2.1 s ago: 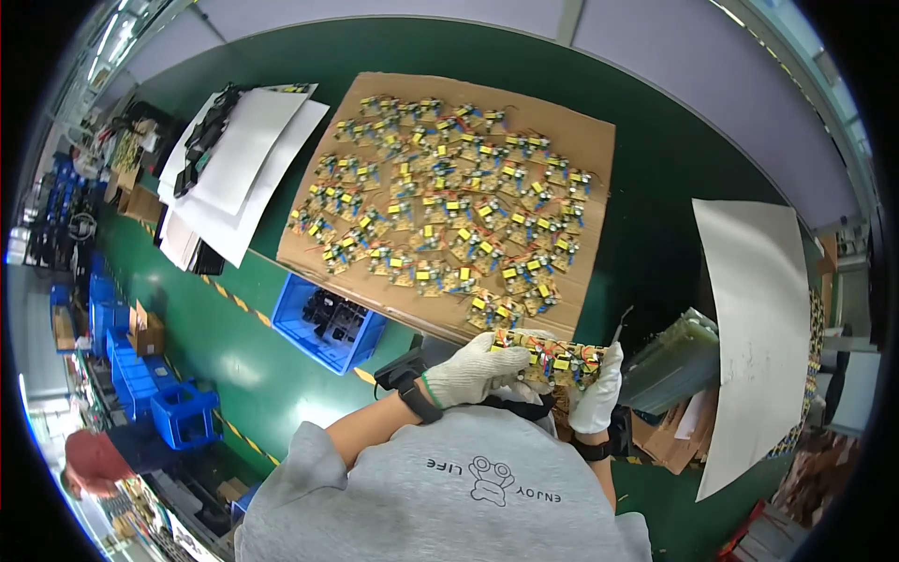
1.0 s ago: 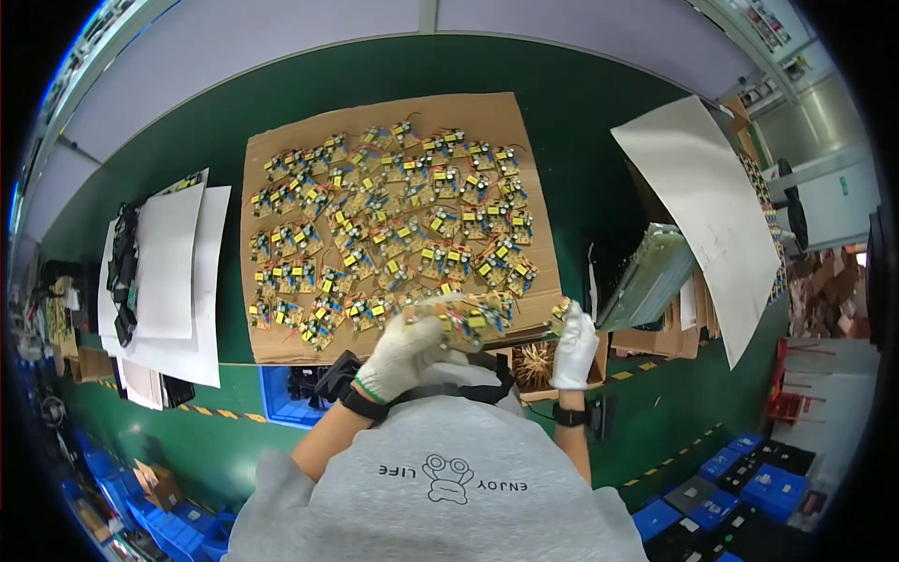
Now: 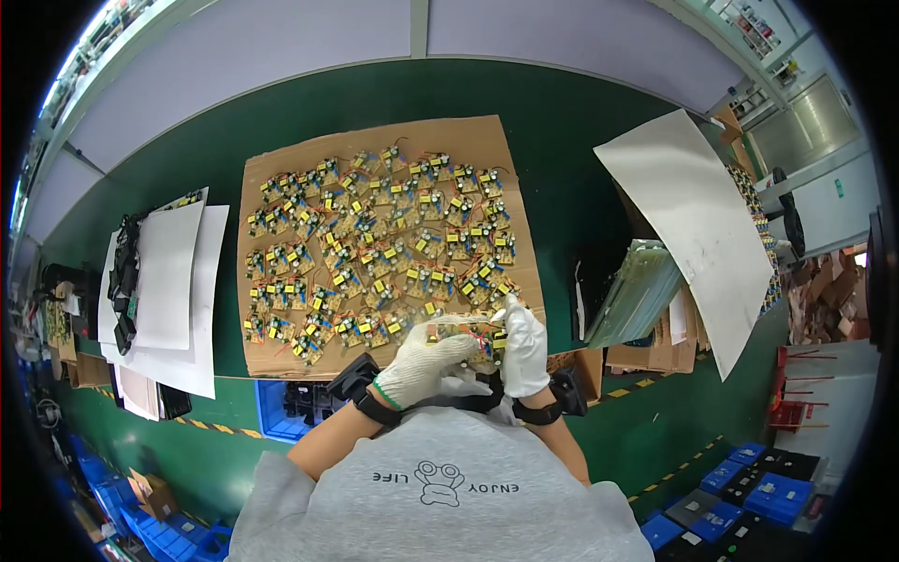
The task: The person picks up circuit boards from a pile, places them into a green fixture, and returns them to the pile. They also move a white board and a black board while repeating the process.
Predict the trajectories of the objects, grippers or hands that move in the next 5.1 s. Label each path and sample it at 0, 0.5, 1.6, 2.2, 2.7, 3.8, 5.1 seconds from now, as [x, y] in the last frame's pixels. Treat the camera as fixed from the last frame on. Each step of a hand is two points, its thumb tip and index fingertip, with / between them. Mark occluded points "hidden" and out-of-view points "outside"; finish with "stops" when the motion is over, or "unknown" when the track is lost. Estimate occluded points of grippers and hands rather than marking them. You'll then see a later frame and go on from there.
strip of yellow circuit boards: [468, 341] [410, 321] [443, 305] [429, 322] [453, 289] hidden hidden
left hand: [473, 341]/[482, 331] [409, 317]/[418, 302] [403, 266]/[443, 295] [393, 286]/[425, 305] [431, 272]/[466, 271] [426, 285]/[440, 283] [429, 287]/[441, 287]
right hand: [515, 297]/[497, 321] [528, 258]/[536, 252] [546, 214]/[543, 225] [527, 227]/[531, 224] [518, 248]/[516, 243] [506, 197]/[511, 186] [680, 289]/[698, 260]

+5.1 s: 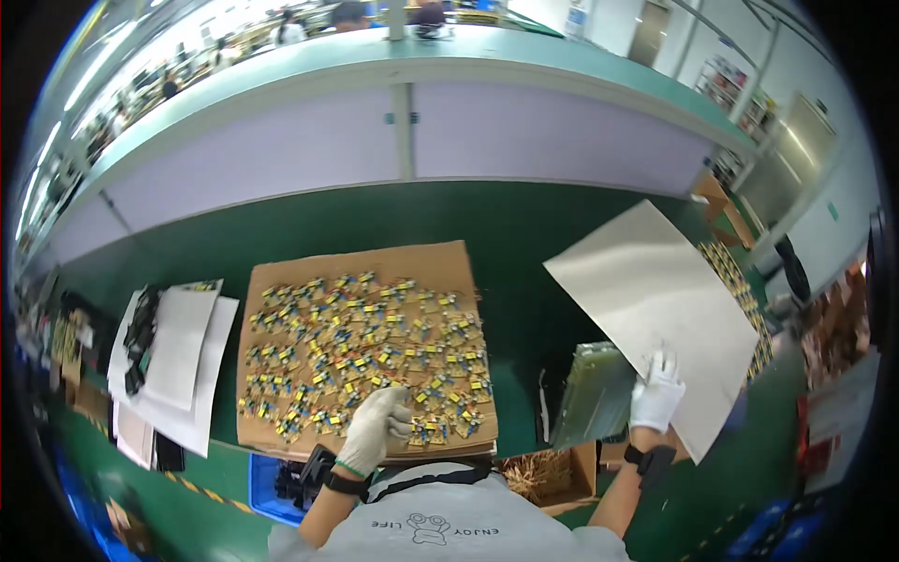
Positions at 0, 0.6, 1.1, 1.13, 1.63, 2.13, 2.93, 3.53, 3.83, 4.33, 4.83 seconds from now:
large white sheet with black back: [666, 312] [665, 236] [455, 133] [432, 125] [285, 73] [153, 47] [222, 158] [189, 152] [211, 114] [202, 140] [202, 140]
strip of yellow circuit boards: hidden hidden hidden hidden hidden hidden hidden hidden hidden [623, 368] [701, 381]
left hand: [389, 391]/[403, 392] [358, 402]/[372, 403] [311, 395]/[330, 393] [308, 395]/[327, 392] [263, 398]/[282, 393] [249, 376]/[266, 374] [233, 298]/[276, 289] [127, 234]/[153, 205] [132, 229]/[149, 203] [190, 322]/[206, 308] [233, 347]/[249, 337]
right hand: [647, 381]/[662, 350] [721, 290]/[729, 277] [650, 85]/[658, 100] [625, 64]/[636, 84] outside unknown

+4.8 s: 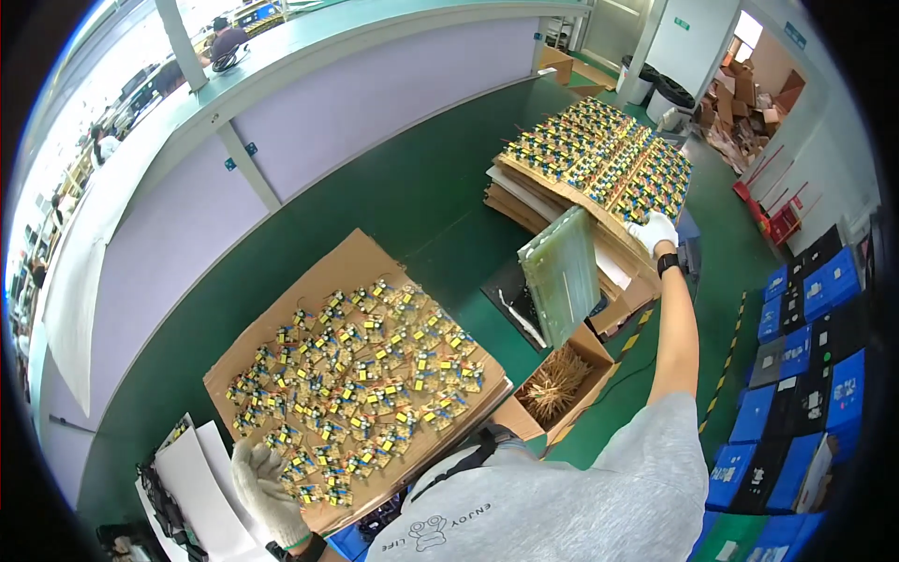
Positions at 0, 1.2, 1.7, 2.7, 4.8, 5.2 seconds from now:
strip of yellow circuit boards: [641, 218] [580, 263] [580, 259] [537, 331] [229, 548] [203, 534]
left hand: [240, 466]/[245, 446] [480, 349]/[484, 342] [493, 346]/[500, 342] [528, 345]/[521, 329] [257, 530]/[255, 512] [228, 503]/[228, 486]
right hand: [627, 226]/[650, 220] [569, 274]/[584, 269] [573, 263]/[581, 261] [558, 286]/[552, 276] [219, 483]/[232, 463] [206, 478]/[225, 480]

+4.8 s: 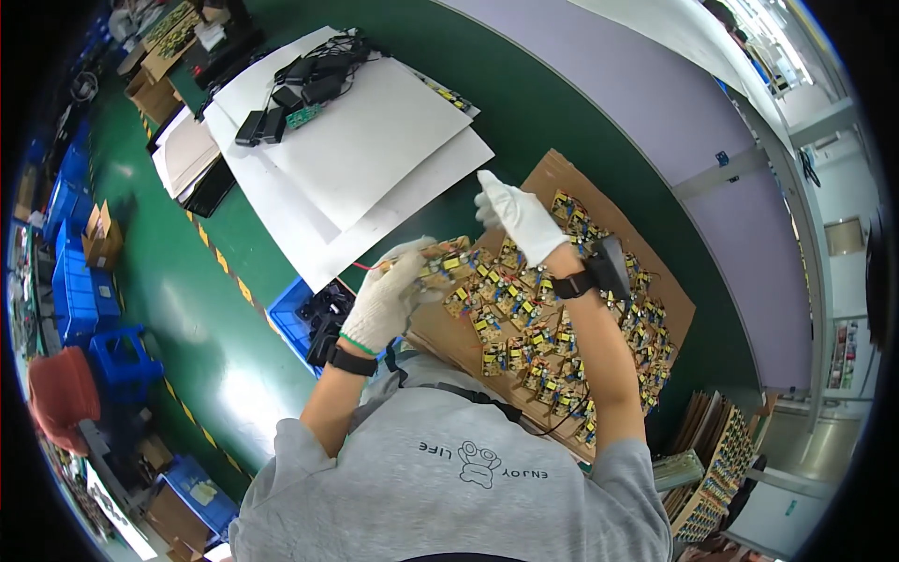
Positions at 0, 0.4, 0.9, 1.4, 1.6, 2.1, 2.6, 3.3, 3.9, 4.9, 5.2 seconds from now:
strip of yellow circuit boards: [438, 264] [479, 239] [423, 257] [413, 265] [424, 270] [436, 271] [514, 198] [483, 211] [494, 198] hidden hidden
left hand: [413, 258]/[428, 246] [455, 220]/[471, 213] [399, 231]/[422, 231] [388, 239]/[412, 242] [403, 242]/[425, 245] [421, 243]/[441, 248] [487, 149]/[514, 186] [488, 180]/[486, 191] [501, 189]/[495, 190] [545, 167]/[522, 150] [538, 179]/[512, 161]
right hand: [470, 196]/[479, 202] [488, 185]/[481, 208] [498, 233]/[498, 215] [507, 232]/[478, 218] [510, 225]/[482, 215] [499, 218]/[488, 219] [527, 152]/[523, 178] [508, 182]/[519, 181] [532, 204]/[528, 198] [650, 327]/[653, 318] [653, 390]/[655, 381]

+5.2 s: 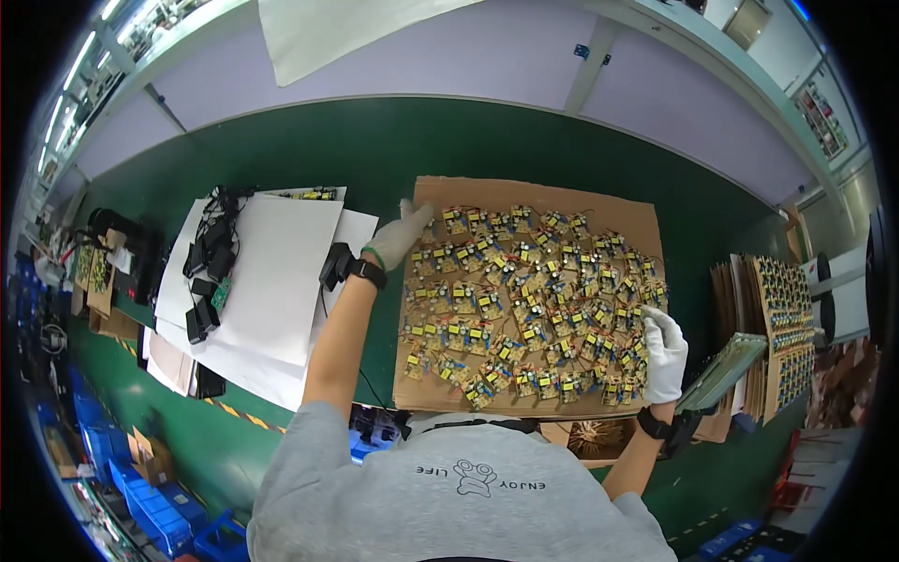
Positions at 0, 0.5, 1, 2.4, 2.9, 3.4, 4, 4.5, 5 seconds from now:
strip of yellow circuit boards: hidden hidden hidden [765, 389] [746, 397] [726, 373] [724, 372] [725, 386] [676, 394]
left hand: [426, 209]/[402, 206] [446, 211]/[406, 183] [447, 213]/[416, 180] [410, 327]/[388, 308] [681, 379]/[689, 358] [691, 375]/[690, 365] [699, 389]/[694, 388] [683, 412]/[681, 384] [687, 400]/[684, 381]
right hand: [649, 320]/[647, 309] [646, 366]/[643, 354] [641, 380]/[640, 369] [765, 377]/[771, 394] [734, 397]/[741, 398] [720, 373]/[725, 379] [723, 370]/[723, 375] [730, 386]/[723, 383] [704, 367]/[689, 366]

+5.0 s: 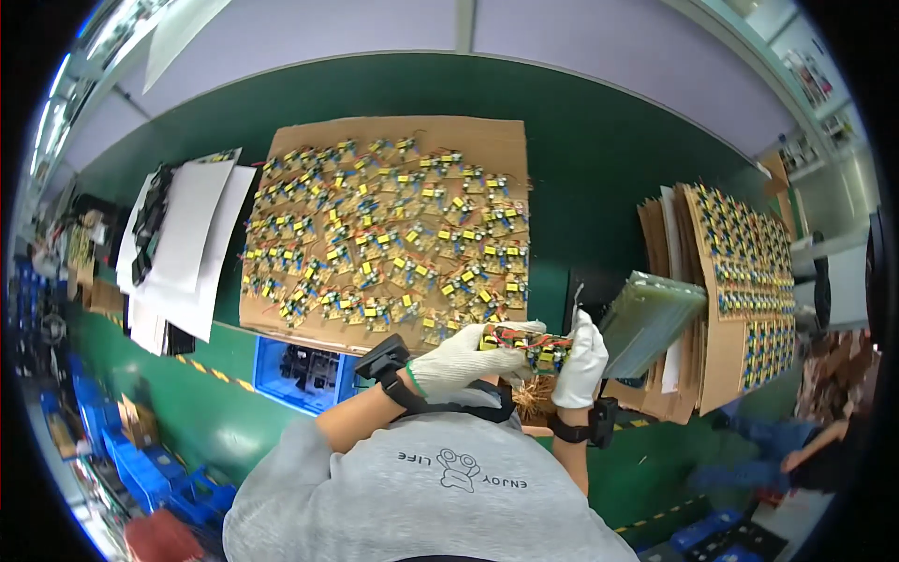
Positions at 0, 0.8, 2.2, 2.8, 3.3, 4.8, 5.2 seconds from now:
strip of yellow circuit boards: [531, 346] [340, 242] [391, 207] [421, 200] [362, 148] hidden hidden
left hand: [523, 352]/[538, 329] [325, 251]/[348, 238] [385, 188]/[395, 192] [415, 192]/[420, 198] [366, 129]/[374, 144] [437, 139]/[416, 112] [402, 200]/[388, 168]
right hand: [587, 317]/[572, 315] [488, 138]/[510, 147] [522, 151]/[531, 151] [437, 174]/[435, 185] [506, 125]/[504, 123] [748, 295]/[734, 304] [748, 285]/[742, 282]

